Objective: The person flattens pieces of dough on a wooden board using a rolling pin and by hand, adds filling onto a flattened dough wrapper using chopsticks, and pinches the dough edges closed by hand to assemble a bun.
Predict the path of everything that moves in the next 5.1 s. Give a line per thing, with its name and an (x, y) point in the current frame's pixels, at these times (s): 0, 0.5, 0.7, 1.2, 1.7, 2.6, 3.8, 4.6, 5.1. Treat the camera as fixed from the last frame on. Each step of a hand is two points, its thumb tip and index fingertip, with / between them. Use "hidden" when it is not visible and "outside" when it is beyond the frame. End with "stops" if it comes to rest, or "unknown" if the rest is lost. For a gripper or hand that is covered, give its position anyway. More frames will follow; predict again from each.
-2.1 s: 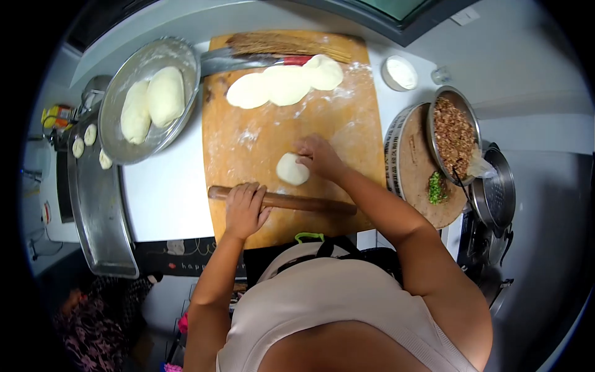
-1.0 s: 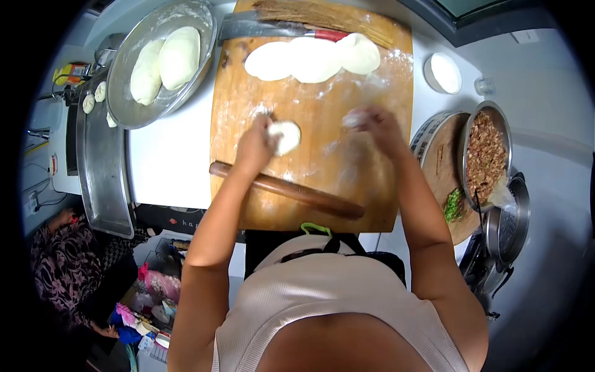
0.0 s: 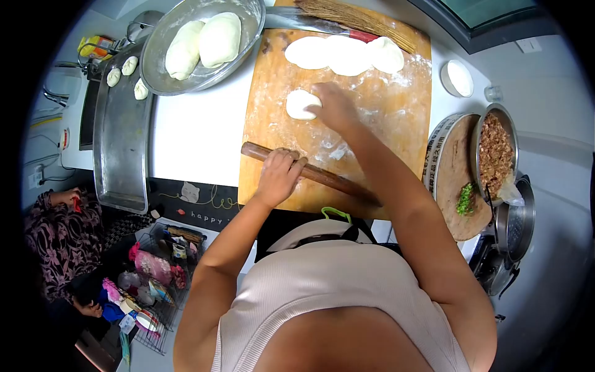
round white dough wrapper: (302, 104) (347, 150) (350, 149) (346, 144) (343, 130) (348, 132) (361, 139) (362, 144) (365, 144)
wooden rolling pin: (311, 173) (324, 172) (329, 170) (326, 166) (325, 141) (326, 168) (333, 149) (331, 166) (325, 175)
left hand: (302, 177)/(305, 159) (311, 178)/(315, 161) (322, 175)/(324, 158) (316, 168)/(322, 154) (334, 109)/(324, 82) (329, 164)/(320, 135) (344, 125)/(332, 96) (338, 174)/(334, 144) (310, 177)/(318, 162)
right hand: (310, 106)/(316, 89) (349, 141)/(347, 131) (364, 146)/(369, 134) (348, 140)/(356, 132) (343, 129)/(343, 122) (359, 119)/(363, 111) (369, 139)/(365, 131) (374, 127)/(380, 114) (340, 136)/(350, 104)

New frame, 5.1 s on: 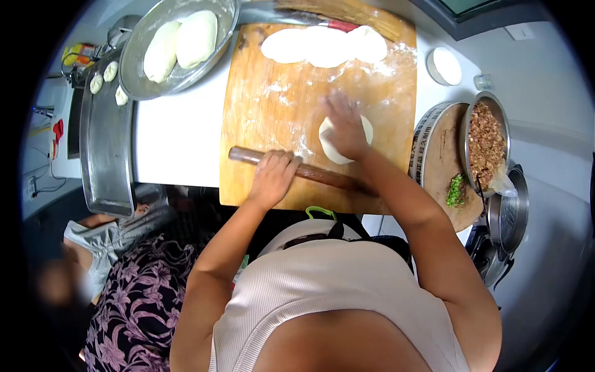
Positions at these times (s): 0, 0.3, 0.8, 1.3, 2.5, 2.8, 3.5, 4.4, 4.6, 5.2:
round white dough wrapper: (345, 138) (346, 134) (342, 136) (355, 132) (457, 175) (464, 166) (472, 166) (506, 161) (507, 163) (469, 152)
wooden rolling pin: (307, 171) (266, 145) (314, 89) stops
pair of dark chopsticks: (483, 199) (483, 199) (483, 199) (483, 199) (501, 205) (493, 196) (485, 189) (494, 218) (491, 193) (484, 190)
portion of minced meat filling: hidden hidden hidden hidden hidden hidden hidden (520, 171) (518, 171) (470, 150)
left hand: (290, 174)/(297, 159) (242, 157)/(243, 141) (304, 100)/(303, 84) (318, 72)/(391, 92) (458, 157)/(470, 159) (464, 148)/(476, 152) (475, 146)/(486, 153) (507, 144)/(517, 145) (508, 147)/(518, 149) (470, 135)/(478, 136)
right hand: (319, 130)/(328, 96) (359, 130)/(370, 117) (347, 137)/(356, 128) (405, 112)/(418, 94) (521, 217)/(517, 214) (514, 206)/(509, 200) (508, 208)/(503, 201) (510, 245)/(517, 241) (508, 231)/(513, 224) (507, 204)/(503, 198)

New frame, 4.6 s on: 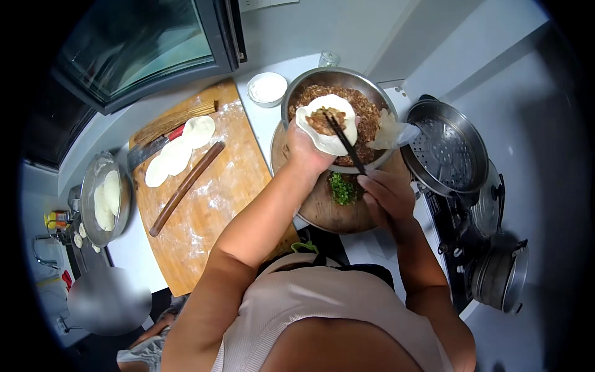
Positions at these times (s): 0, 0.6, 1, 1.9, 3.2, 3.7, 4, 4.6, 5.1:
round white dough wrapper: (327, 124) (289, 151) (290, 154) (325, 154) (324, 148) (289, 149) (292, 150) (297, 145) (321, 129)
pair of dark chopsticks: (357, 162) (386, 156) (388, 158) (395, 168) (378, 166) (394, 167) (386, 168) (383, 167) (341, 164)
portion of minced meat filling: (326, 121) (287, 149) (289, 152) (325, 149) (322, 147) (287, 148) (290, 149) (295, 144) (320, 127)
left hand: (308, 111)/(329, 97) (269, 141)/(290, 129) (269, 142)/(292, 132) (308, 133)/(331, 126) (302, 123)/(327, 118) (271, 134)/(292, 125) (274, 135)/(294, 125) (281, 126)/(301, 121) (304, 111)/(327, 106)
right hand: (367, 193)/(365, 180) (401, 152)/(393, 150) (404, 153)/(394, 153) (424, 169)/(412, 165) (405, 167)/(393, 164) (405, 159)/(396, 159) (397, 160)/(388, 160) (402, 163)/(391, 161) (353, 198)/(351, 187)

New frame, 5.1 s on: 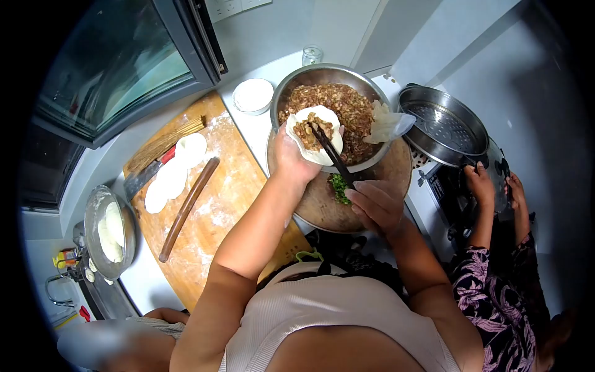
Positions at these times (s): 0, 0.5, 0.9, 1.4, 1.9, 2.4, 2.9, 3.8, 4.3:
round white dough wrapper: (314, 134) (307, 128) (294, 136) (285, 179) (210, 239) (166, 268) (178, 261) (179, 273) (177, 279)
pair of dark chopsticks: (340, 167) (348, 167) (372, 171) (365, 176) (359, 180) stops
portion of minced meat filling: (313, 133) (304, 126) (293, 134) (283, 177) (213, 234) (166, 269) (181, 261) (177, 275) (173, 281)
left hand: (294, 118)/(317, 108) (284, 108)/(308, 98) (271, 115)/(294, 104) (253, 164)/(276, 143) (182, 224)/(197, 204) (144, 255)/(153, 247) (158, 245)/(169, 237) (152, 259)/(172, 247) (155, 268)/(175, 251)
right hand: (358, 202)/(354, 192) (359, 191)/(354, 176) (365, 165)/(363, 161) (326, 219)/(327, 197) (246, 254)/(244, 254) (191, 277)/(184, 273) (199, 261)/(191, 250) (196, 257)/(187, 255) (190, 259)/(178, 256)

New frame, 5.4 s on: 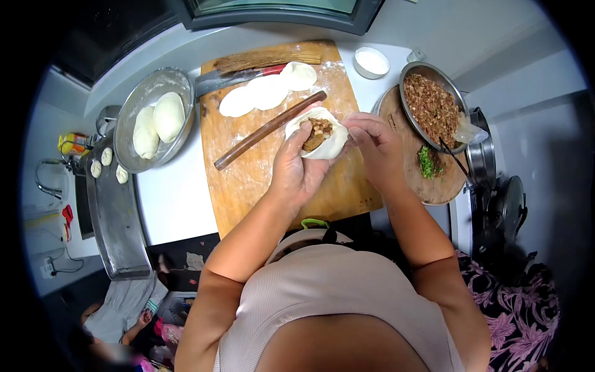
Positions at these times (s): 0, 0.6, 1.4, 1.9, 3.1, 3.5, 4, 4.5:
round white dough wrapper: (318, 133) (307, 144) (319, 149) (329, 129) (320, 139) (320, 146) (323, 142) (323, 152)
portion of minced meat filling: (317, 133) (307, 145) (315, 144) (324, 124) (323, 132) (324, 141) (325, 137) hidden
left hand: (305, 121)/(319, 108) (304, 125)/(316, 120) (308, 113)/(331, 125) (299, 118)/(327, 103) (323, 124)/(331, 114) (328, 134)/(332, 128) (324, 131)/(328, 124) (329, 139)/(334, 136)
right hand: (347, 132)/(347, 123) (334, 142)/(331, 133) (345, 143)/(330, 123) (353, 128)/(352, 110) (342, 139)/(341, 131) (344, 141)/(338, 130) (339, 141)/(342, 131) (340, 148)/(338, 138)

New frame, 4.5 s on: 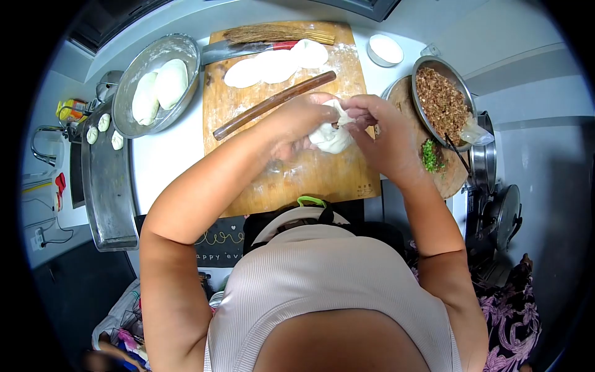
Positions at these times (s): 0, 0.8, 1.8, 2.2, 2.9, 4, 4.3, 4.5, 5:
round white dough wrapper: (331, 127) (326, 120) (317, 113) (319, 123) (316, 122) (298, 99) (296, 105) (299, 108) (297, 114)
left hand: (340, 115)/(344, 114) (300, 79)/(343, 90) (291, 84)/(320, 76) (305, 84)/(336, 90) (297, 81)/(325, 88) (260, 75)/(289, 64) (270, 83)/(289, 76) (272, 84)/(292, 79) (276, 65)/(315, 82)
right hand: (350, 125)/(350, 114) (349, 119)/(350, 107) (339, 119)/(340, 106) (342, 125)/(334, 110) (342, 124)/(329, 103) (328, 102)/(326, 89) (314, 110)/(309, 94) (316, 113)/(313, 97) (319, 116)/(307, 103)

